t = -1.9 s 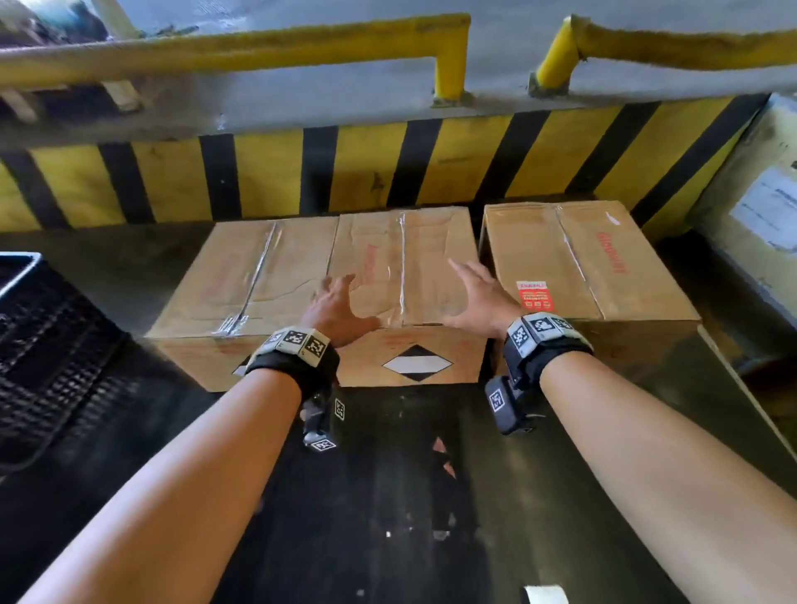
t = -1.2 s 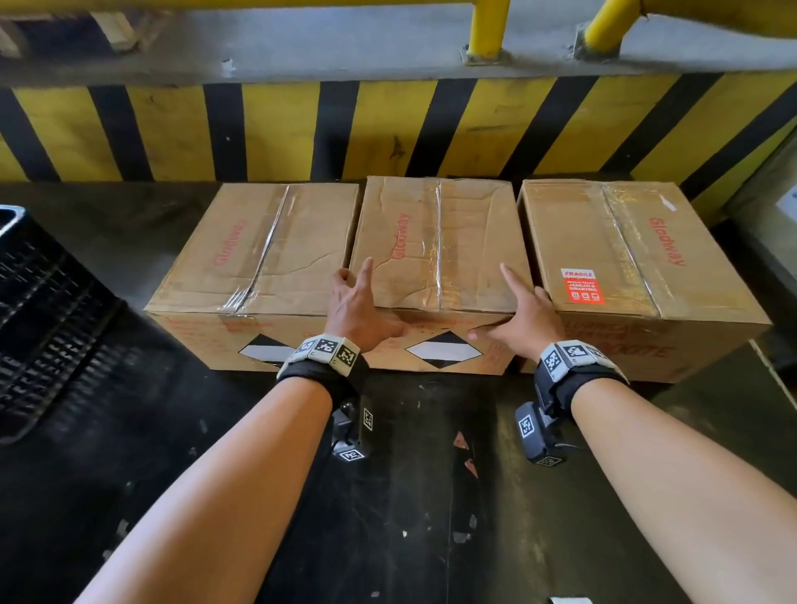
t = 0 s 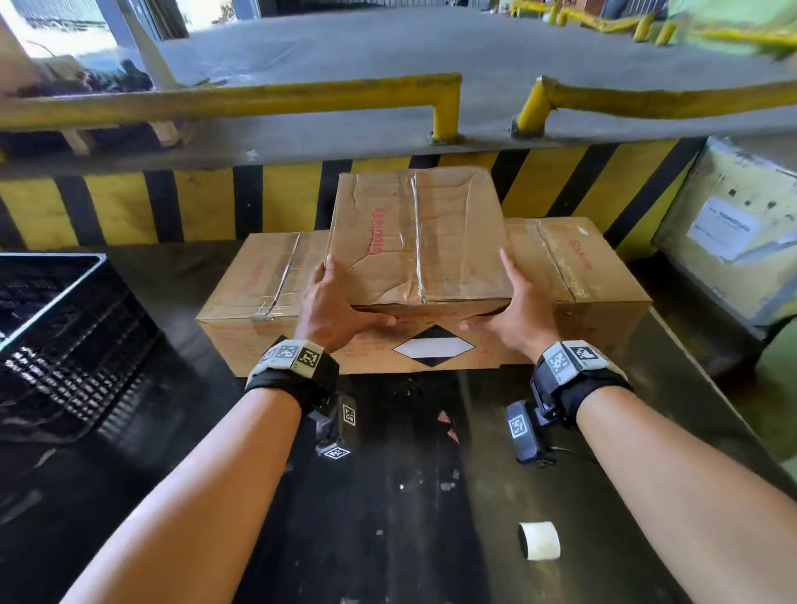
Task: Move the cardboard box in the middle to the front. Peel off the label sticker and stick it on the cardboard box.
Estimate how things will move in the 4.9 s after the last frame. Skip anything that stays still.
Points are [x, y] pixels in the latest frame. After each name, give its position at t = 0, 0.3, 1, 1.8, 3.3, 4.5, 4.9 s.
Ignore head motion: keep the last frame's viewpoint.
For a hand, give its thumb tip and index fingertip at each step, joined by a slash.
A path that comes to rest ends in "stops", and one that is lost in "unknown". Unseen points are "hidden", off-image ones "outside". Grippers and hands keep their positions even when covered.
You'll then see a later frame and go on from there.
creased cardboard box with diamond mark: [420, 264] [407, 340] [387, 538] [385, 507] [380, 503] stops
red fragile sticker: hidden hidden outside outside [176, 553] outside outside
left hand: [399, 322]/[332, 264] [373, 428]/[296, 333] outside/[272, 526] outside/[270, 508] [167, 553]/[178, 544] [318, 523]/[325, 497] [346, 536]/[345, 531]
right hand: [460, 328]/[508, 252] [455, 434]/[518, 329] outside/[504, 520] [352, 593]/[396, 487] [267, 527]/[311, 474] [334, 501]/[341, 500] [360, 555]/[367, 540]

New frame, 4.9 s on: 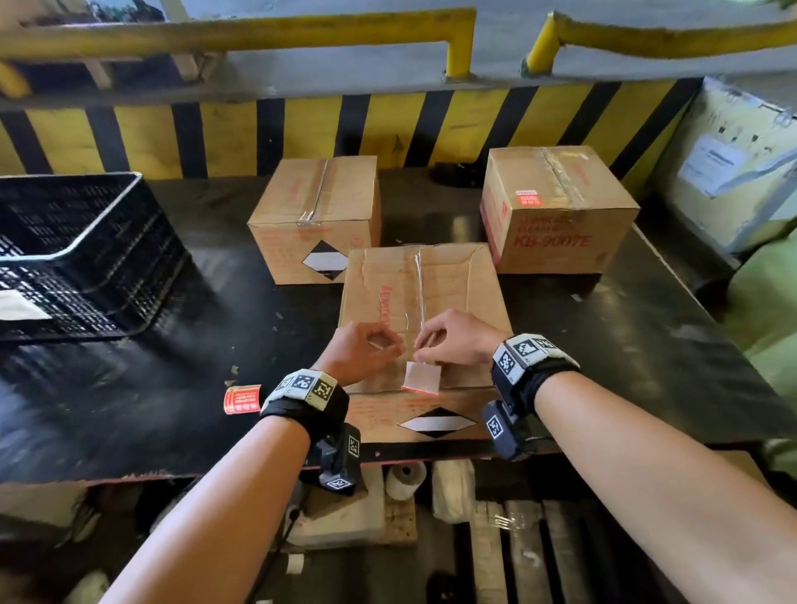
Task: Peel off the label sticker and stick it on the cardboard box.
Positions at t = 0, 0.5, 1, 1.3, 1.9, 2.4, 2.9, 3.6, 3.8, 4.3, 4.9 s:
red fragile sticker: [422, 377] [418, 326] [405, 279] [393, 274] [380, 261] [382, 260] [377, 255] [375, 255] [373, 254] stops
left hand: [401, 349]/[400, 347] [404, 325]/[399, 331] [390, 284]/[389, 274] [386, 276]/[386, 265] [380, 275]/[378, 261] [382, 276]/[379, 262] [379, 273]/[374, 257] [377, 275]/[375, 259] [372, 272]/[371, 257] stops
right hand: [414, 356]/[417, 351] [415, 312]/[421, 311] [407, 282]/[426, 285] [400, 266]/[399, 267] [390, 268]/[384, 261] [390, 265]/[386, 260] stops

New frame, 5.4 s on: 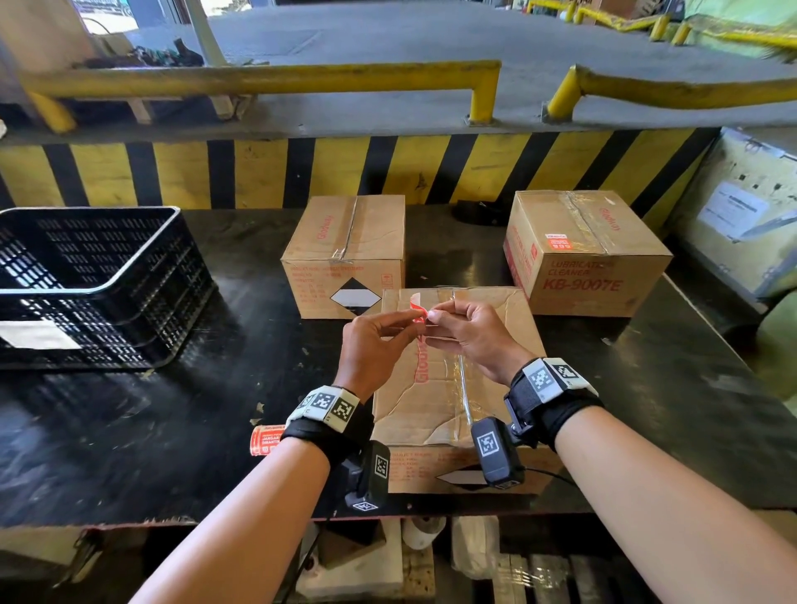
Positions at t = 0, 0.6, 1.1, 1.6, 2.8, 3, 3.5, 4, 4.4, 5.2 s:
red fragile sticker: [417, 308] [430, 315] [429, 321] [434, 335] [478, 337] [502, 343] [512, 363] [514, 358] [482, 349] [425, 356]
white sticker backing paper: hidden hidden hidden [450, 344] [541, 344] [583, 383] [576, 437] hidden hidden hidden
left hand: [418, 326]/[418, 310] [422, 334]/[425, 327] [423, 334]/[426, 331] [418, 333]/[413, 336] [454, 333]/[449, 337] [475, 339]/[470, 341] [484, 359]/[481, 363] [489, 357]/[487, 359] [478, 355]/[468, 361] [406, 368]/[406, 365]
right hand: [432, 314]/[428, 316] [436, 330]/[428, 329] [436, 335]/[429, 333] [460, 331]/[462, 337] [557, 337]/[561, 332] [602, 376]/[591, 367] [588, 425]/[581, 421] [555, 335]/[557, 356] [484, 324]/[490, 345] [441, 331]/[438, 342]

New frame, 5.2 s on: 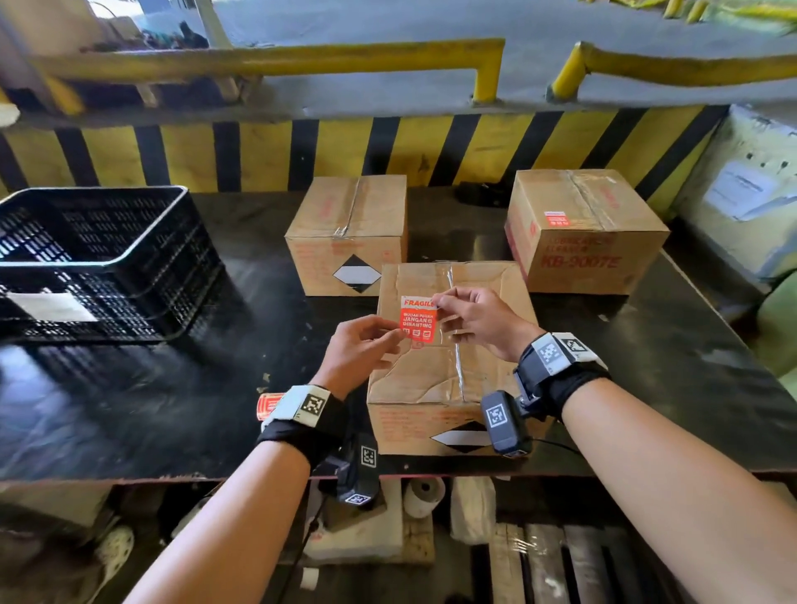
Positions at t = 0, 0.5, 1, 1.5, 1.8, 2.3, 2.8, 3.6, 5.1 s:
red fragile sticker: [418, 320] [405, 361] [401, 377] [401, 378] [405, 377] [401, 372] [400, 367] [401, 377] [402, 379]
left hand: [400, 331]/[401, 329] [392, 373]/[389, 371] [383, 384]/[382, 388] [381, 388]/[378, 389] [385, 389]/[382, 389] [385, 383]/[378, 378] [387, 379]/[377, 374] [391, 392]/[379, 384] [387, 381]/[391, 351]
right hand: [434, 296]/[431, 308] [415, 349]/[421, 345] [410, 363]/[414, 359] [411, 366]/[416, 363] [407, 359]/[414, 360] [403, 352]/[411, 350] [398, 352]/[409, 348] [402, 367]/[410, 360] [405, 370]/[415, 366]

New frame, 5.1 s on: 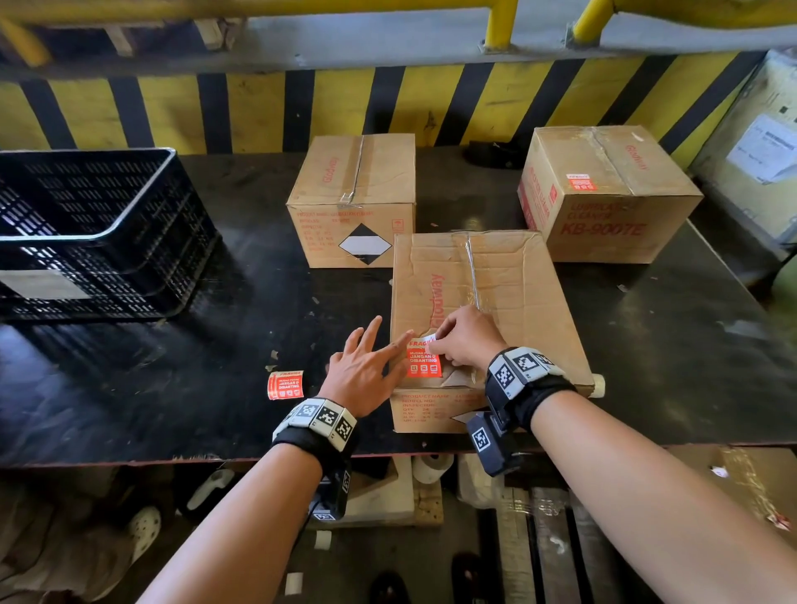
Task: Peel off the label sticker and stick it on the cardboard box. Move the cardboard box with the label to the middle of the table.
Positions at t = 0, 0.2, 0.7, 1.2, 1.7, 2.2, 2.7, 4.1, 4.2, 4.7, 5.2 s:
creased cardboard box with diamond mark: [479, 326] [479, 326] [479, 326] [479, 326] [479, 326] [479, 326] [479, 326] [480, 327] [481, 327] [514, 261] [505, 227]
red fragile sticker: [423, 359] [422, 359] [425, 359] [424, 358] [422, 359] [423, 358] [423, 359] [414, 247] stops
left hand: [408, 362]/[411, 329] [407, 363]/[410, 329] [409, 364]/[413, 333] [409, 368]/[413, 343] [407, 367]/[412, 334] [409, 369]/[412, 343] [411, 367]/[419, 345] [437, 403]/[399, 323] [439, 403]/[399, 322] [471, 339]/[424, 246] [469, 270]/[437, 198]
right hand: [426, 350]/[436, 345] [422, 350]/[451, 332] [435, 363]/[422, 335] [436, 373]/[434, 328] [431, 367]/[425, 341] [436, 371]/[429, 338] [437, 370]/[429, 345] [527, 407]/[551, 330] [527, 408]/[553, 330] [568, 344]/[604, 256] [551, 279]/[578, 210]

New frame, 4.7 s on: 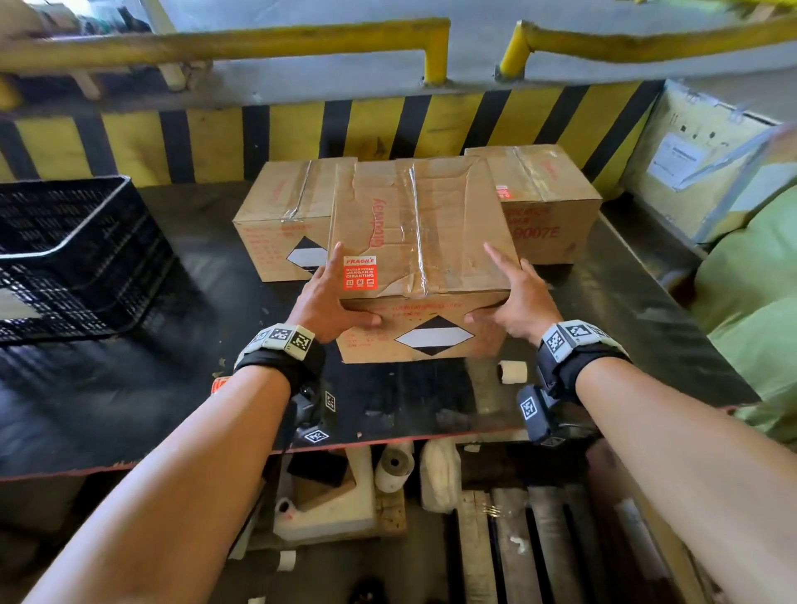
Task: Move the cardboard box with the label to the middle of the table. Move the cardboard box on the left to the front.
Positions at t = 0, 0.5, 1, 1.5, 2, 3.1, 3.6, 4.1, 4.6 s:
creased cardboard box with diamond mark: [421, 254] [424, 229] [425, 228] [421, 214] [419, 209] [418, 197] stops
smooth cardboard box with diamond mark: [289, 217] [289, 217] [289, 217] [289, 217] [289, 217] [289, 217] [289, 217] [306, 207] [303, 208]
left hand: [379, 321]/[336, 242] [387, 266]/[357, 205] [392, 258]/[369, 209] [391, 249]/[373, 207] [390, 238]/[378, 203] [391, 213]/[379, 185] [292, 208]/[258, 181] [268, 233]/[244, 200] [265, 233]/[238, 200]
right hand: [462, 320]/[489, 243] [459, 270]/[481, 211] [456, 257]/[471, 211] [454, 244]/[463, 205] [452, 238]/[455, 206] [438, 211]/[445, 186] [329, 211]/[339, 182] [318, 231]/[351, 197] [316, 231]/[353, 198]

